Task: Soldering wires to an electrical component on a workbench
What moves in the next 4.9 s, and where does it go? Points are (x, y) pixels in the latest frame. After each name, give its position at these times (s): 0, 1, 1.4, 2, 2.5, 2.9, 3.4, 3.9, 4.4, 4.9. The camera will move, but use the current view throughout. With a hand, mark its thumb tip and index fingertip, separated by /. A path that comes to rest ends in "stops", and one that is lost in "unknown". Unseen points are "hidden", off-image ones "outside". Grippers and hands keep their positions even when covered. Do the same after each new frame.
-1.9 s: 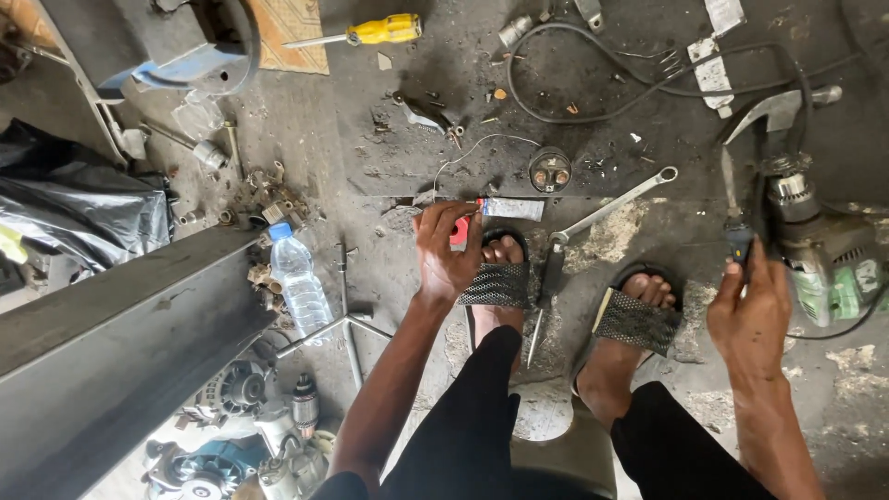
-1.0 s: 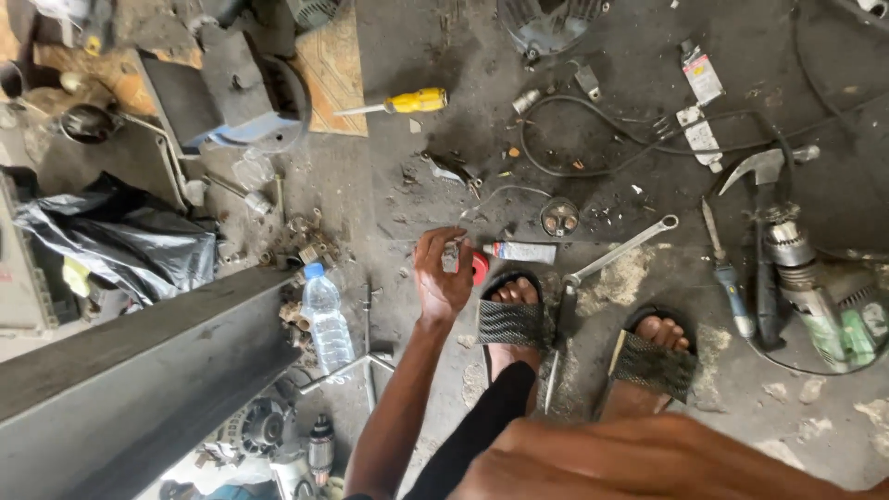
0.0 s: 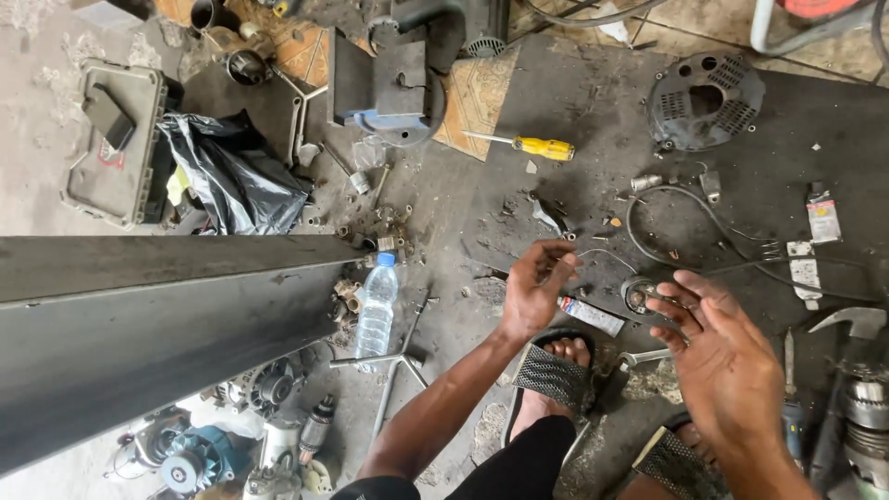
left hand: (573, 262)/(574, 249) (634, 297)/(633, 277) (620, 282)/(620, 273) (613, 277)/(611, 270) (614, 273)/(611, 256) (620, 276)/(618, 258) (643, 283)/(647, 273) outside outside outside
right hand: (712, 309)/(682, 278) (782, 350)/(775, 318) (772, 357)/(768, 326) (722, 345)/(718, 317) (776, 348)/(765, 318) (842, 368)/(842, 341) outside outside outside unknown

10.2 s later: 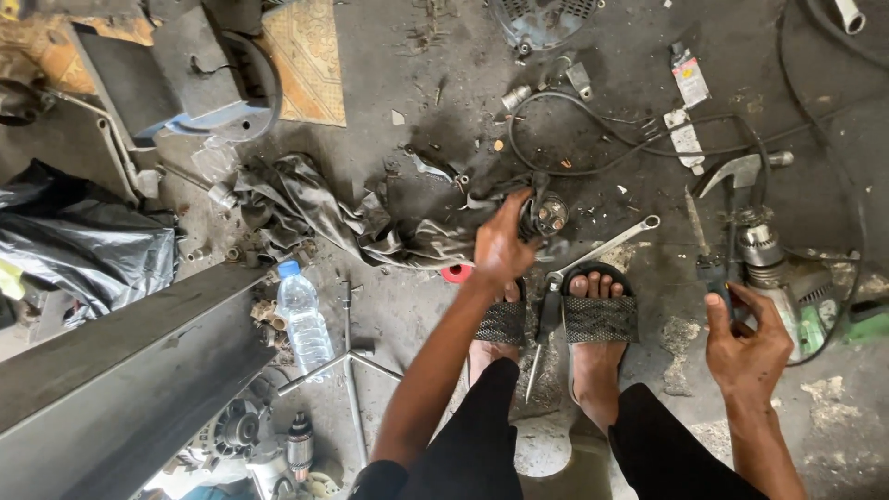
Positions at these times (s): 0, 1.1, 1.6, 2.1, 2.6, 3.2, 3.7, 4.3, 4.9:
soldering iron with blue-grey handle: (710, 269) (645, 247) (647, 236) (643, 228) stops
right hand: (710, 300)/(732, 286) (663, 265)/(667, 243) (666, 251)/(670, 231) (660, 249)/(659, 218) (667, 245)/(663, 219) (669, 244)/(666, 221) (666, 246)/(665, 224) (659, 260)/(660, 227) (657, 253)/(660, 221)

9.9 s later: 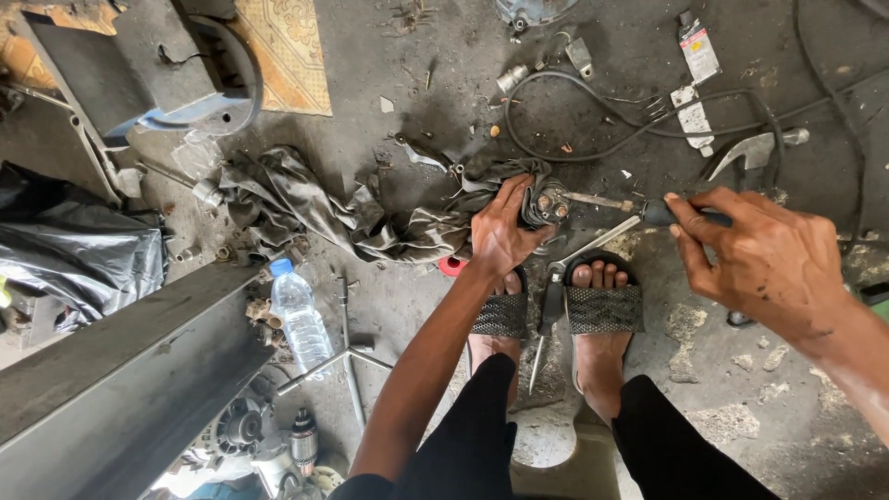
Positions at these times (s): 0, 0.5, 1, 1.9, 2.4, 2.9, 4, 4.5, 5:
soldering iron with blue-grey handle: (654, 211) (653, 211) (713, 272) (819, 380) (664, 230) (653, 221) (647, 226) stops
dirty grey rag: (367, 218) (367, 218) (368, 217) (369, 215) (366, 217) (366, 218) (366, 217) (367, 217) (350, 208)
left hand: (557, 227)/(530, 177) (557, 227)/(528, 177) (557, 225)/(530, 179) (553, 223)/(532, 179) (556, 227)/(526, 178) (556, 227)/(526, 177) (557, 226)/(526, 178) (558, 224)/(527, 177) (450, 232)/(442, 221)

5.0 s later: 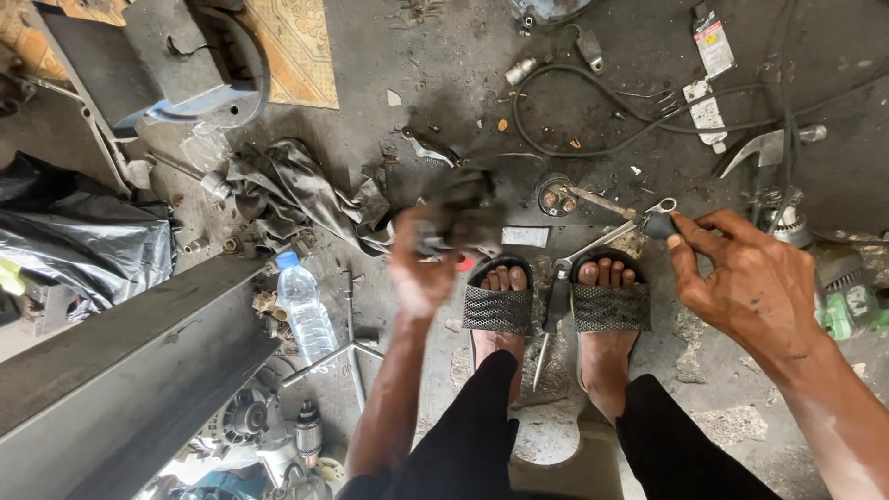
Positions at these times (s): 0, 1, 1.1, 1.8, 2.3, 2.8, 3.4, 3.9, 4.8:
thin solder wire: (508, 157) (510, 163) (519, 171) (539, 185) (537, 186) (537, 189) (536, 189) (510, 176) (465, 154)
dirty grey rag: (354, 203) (280, 171) (280, 171) (280, 171) (280, 171) (280, 171) (280, 171) (280, 171) (348, 212)
left hand: (454, 228)/(446, 216) (493, 166)/(499, 165) (498, 179)/(502, 175) (523, 195)/(522, 190) (524, 196)/(524, 191) (527, 197)/(526, 194) (526, 197)/(526, 193) (475, 200)/(477, 191) (425, 279)/(427, 270)

